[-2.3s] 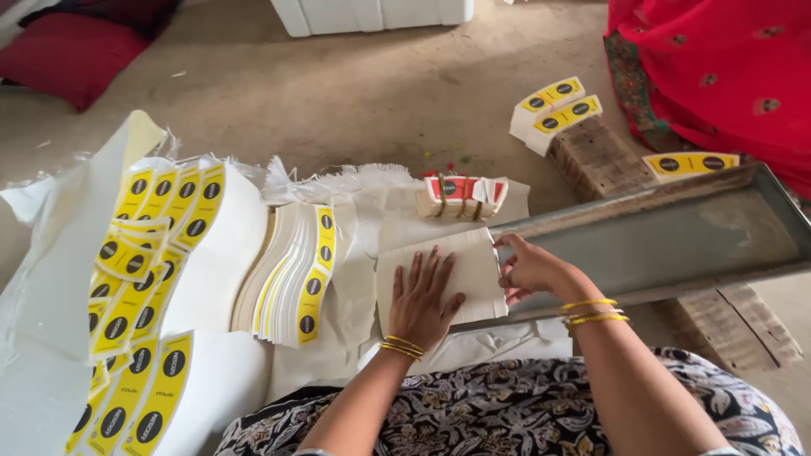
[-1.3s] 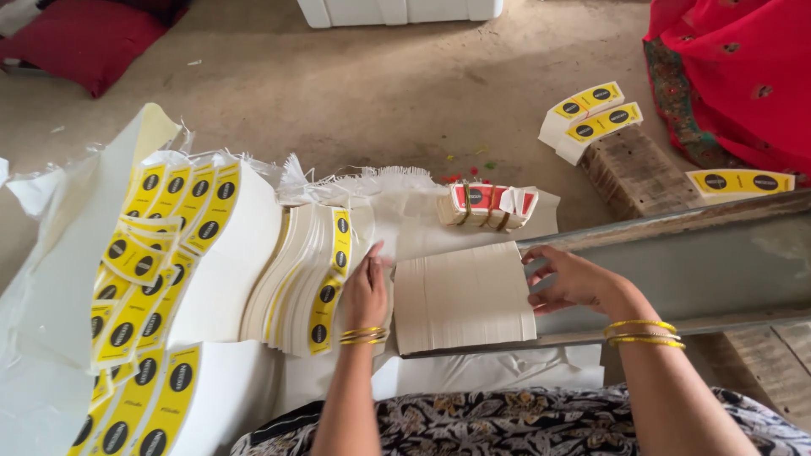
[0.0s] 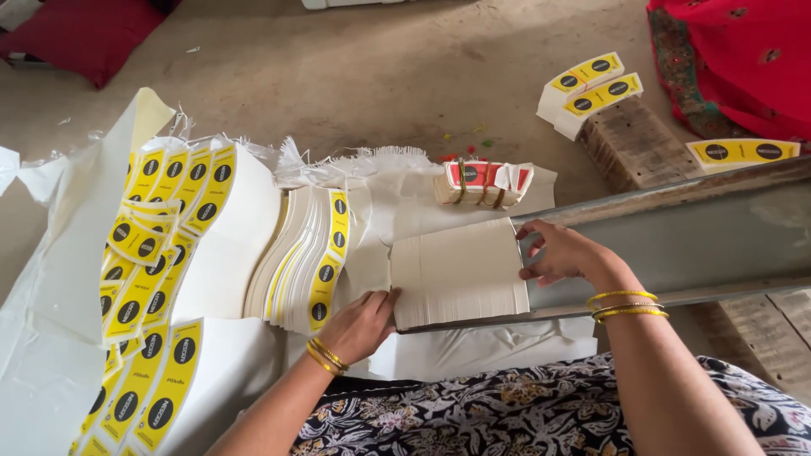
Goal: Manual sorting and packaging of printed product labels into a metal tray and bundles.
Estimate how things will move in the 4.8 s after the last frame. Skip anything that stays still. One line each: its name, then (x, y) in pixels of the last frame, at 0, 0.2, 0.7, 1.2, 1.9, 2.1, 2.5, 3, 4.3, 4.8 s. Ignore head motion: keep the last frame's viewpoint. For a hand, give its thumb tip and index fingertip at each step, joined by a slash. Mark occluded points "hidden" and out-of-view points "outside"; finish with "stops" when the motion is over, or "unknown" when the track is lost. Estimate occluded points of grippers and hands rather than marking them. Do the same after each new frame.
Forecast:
left hand: (392, 333)/(397, 290) (390, 334)/(393, 286) (392, 295)/(392, 290) (388, 272)/(390, 275) (392, 268)/(388, 269) (392, 266)/(388, 270) (395, 262)/(391, 266) (391, 269)/(392, 258) (401, 333)/(386, 328) (389, 313)/(386, 314)
right hand: (522, 278)/(520, 239) (522, 281)/(522, 240) (525, 270)/(520, 235) (523, 270)/(520, 234) (520, 274)/(518, 236) (521, 273)/(519, 234) (521, 270)/(522, 236) (521, 273)/(522, 238) (496, 237)/(540, 193) (501, 245)/(540, 196)

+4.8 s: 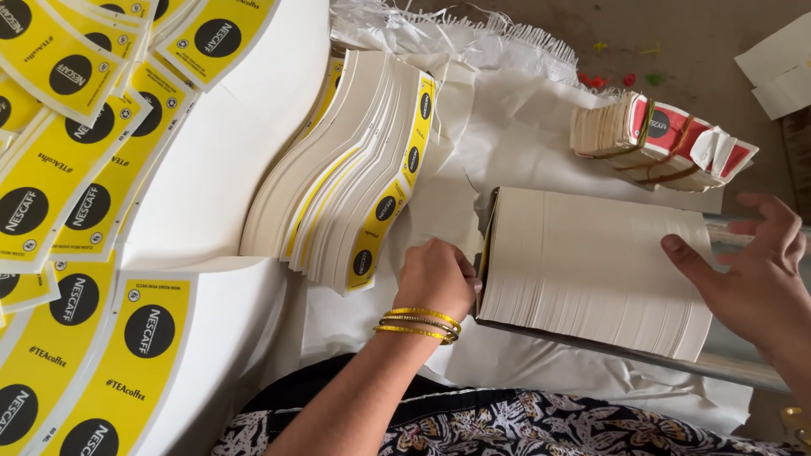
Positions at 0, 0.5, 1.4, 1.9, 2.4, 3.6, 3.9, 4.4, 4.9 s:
left hand: (474, 283)/(469, 281) (481, 223)/(481, 230) (494, 199)/(487, 205) (480, 215)/(491, 206) (494, 230)/(488, 228) (482, 248)/(496, 211) (461, 223)/(463, 200) (474, 225)/(464, 185) (697, 299)/(705, 214)
right hand: (666, 248)/(760, 200) (671, 257)/(740, 224) (674, 255)/(707, 249) (698, 265)/(696, 258) (700, 270)/(696, 256) (701, 296)/(699, 244) (693, 281)/(681, 250) (681, 303)/(684, 256) (670, 301)/(668, 251)

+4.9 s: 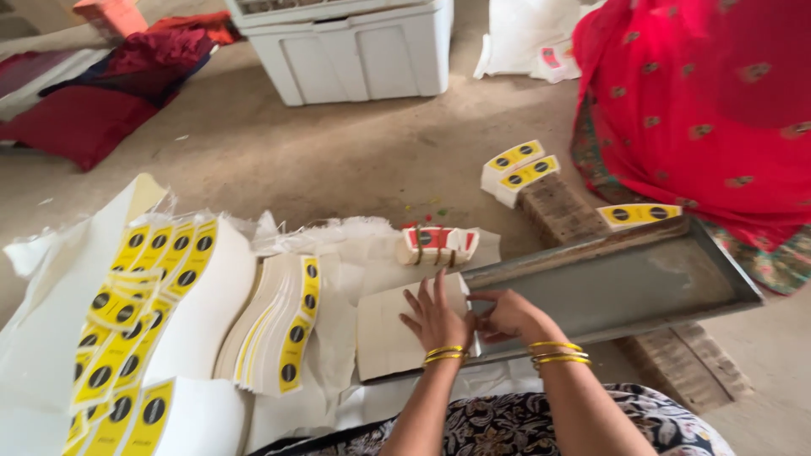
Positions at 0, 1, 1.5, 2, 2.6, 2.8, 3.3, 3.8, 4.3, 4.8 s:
stack of yellow printed labels: hidden hidden hidden hidden (313, 320) (306, 317) (328, 321) (331, 318) (445, 405) outside
left hand: (474, 314)/(441, 269) (471, 365)/(476, 331) (488, 353)/(451, 300) (266, 346)/(253, 336) (267, 324)/(259, 309) (261, 323)/(258, 311) (261, 328)/(258, 310) (283, 325)/(256, 307) outside/(430, 427) outside
right hand: (477, 324)/(467, 297) (477, 313)/(467, 295) (479, 324)/(474, 300) (459, 284)/(468, 265) (287, 314)/(331, 310) (285, 311)/(320, 310) (325, 316)/(344, 314) (320, 306)/(332, 308) (468, 367)/(450, 337) outside/(527, 417)

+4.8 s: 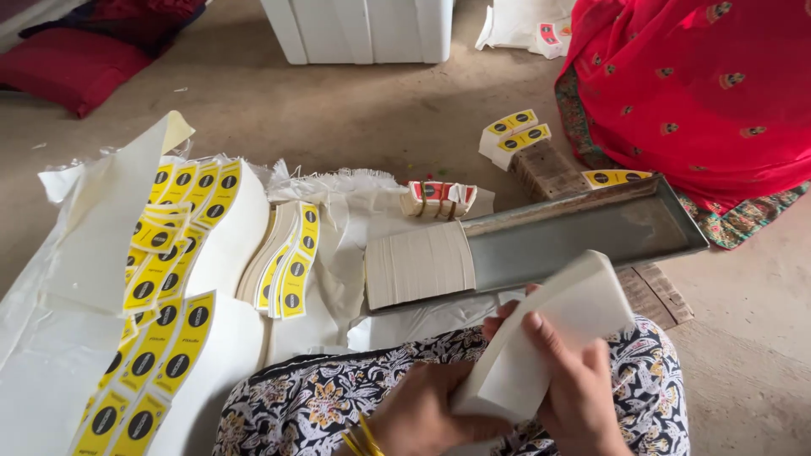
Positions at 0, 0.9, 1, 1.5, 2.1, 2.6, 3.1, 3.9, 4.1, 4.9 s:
stack of yellow printed labels: (545, 337) (612, 388) (621, 392) (731, 402) (680, 424) (662, 427) (659, 437) (660, 387) (662, 390) (706, 399)
stack of yellow printed labels: hidden (520, 356) (529, 386) (687, 444) hidden hidden hidden hidden hidden hidden
left hand: (503, 434)/(497, 384) (550, 369)/(528, 326) (562, 391)/(541, 341) outside (645, 425)/(630, 341) (630, 433)/(613, 378) outside/(614, 387) (567, 350)/(580, 312) (558, 345)/(561, 311) (736, 427)/(682, 339)
right hand: (533, 320)/(528, 294) (585, 440)/(598, 354) (589, 449)/(606, 351) (778, 451)/(652, 407) (678, 440)/(637, 363) (665, 444)/(647, 367) outside/(673, 407) (643, 442)/(665, 355) (643, 441)/(665, 353) outside/(766, 350)

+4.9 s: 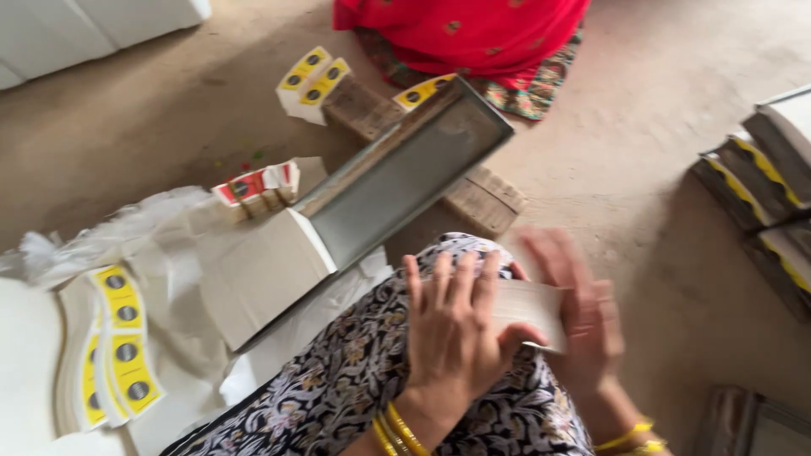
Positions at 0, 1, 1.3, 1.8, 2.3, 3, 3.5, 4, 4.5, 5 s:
stack of yellow printed labels: (513, 314) (505, 324) (496, 315) (481, 322) (492, 307) (480, 318) (416, 262) (323, 211) (332, 227) (324, 228)
left hand: (540, 332)/(489, 250) (453, 334)/(486, 278) (428, 296)/(407, 233) (362, 314)/(389, 250) (469, 300)/(446, 225) (451, 348)/(456, 276) (319, 285)/(285, 213) (251, 305)/(222, 267) (314, 294)/(281, 266) (326, 274)/(301, 240)
right hand: (612, 283)/(555, 228) (512, 353)/(519, 272) (493, 346)/(505, 252) (490, 364)/(483, 267) (502, 350)/(487, 276) (498, 349)/(510, 271) (422, 281)/(432, 229) (318, 226)/(349, 205) (328, 199)/(341, 190) (312, 198)/(329, 193)

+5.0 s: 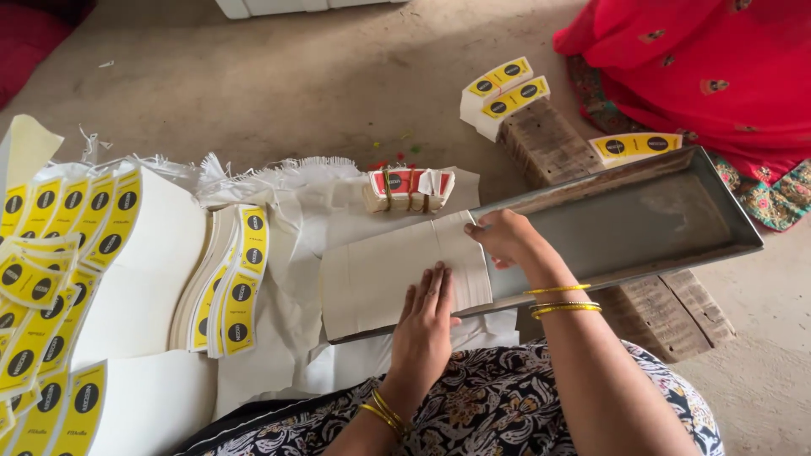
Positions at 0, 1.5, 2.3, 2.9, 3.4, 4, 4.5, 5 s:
left hand: (454, 313)/(446, 270) (433, 263)/(438, 232) (458, 315)/(461, 269) (459, 314)/(485, 280) (464, 270)/(430, 224) (444, 269)/(421, 223) (443, 301)/(412, 236) (445, 314)/(476, 281)
right hand: (464, 226)/(478, 224) (476, 258)/(472, 218) (480, 263)/(473, 216) (481, 270)/(474, 214) (482, 268)/(478, 232) (476, 265)/(475, 237) (483, 269)/(478, 238) (479, 268)/(468, 239)

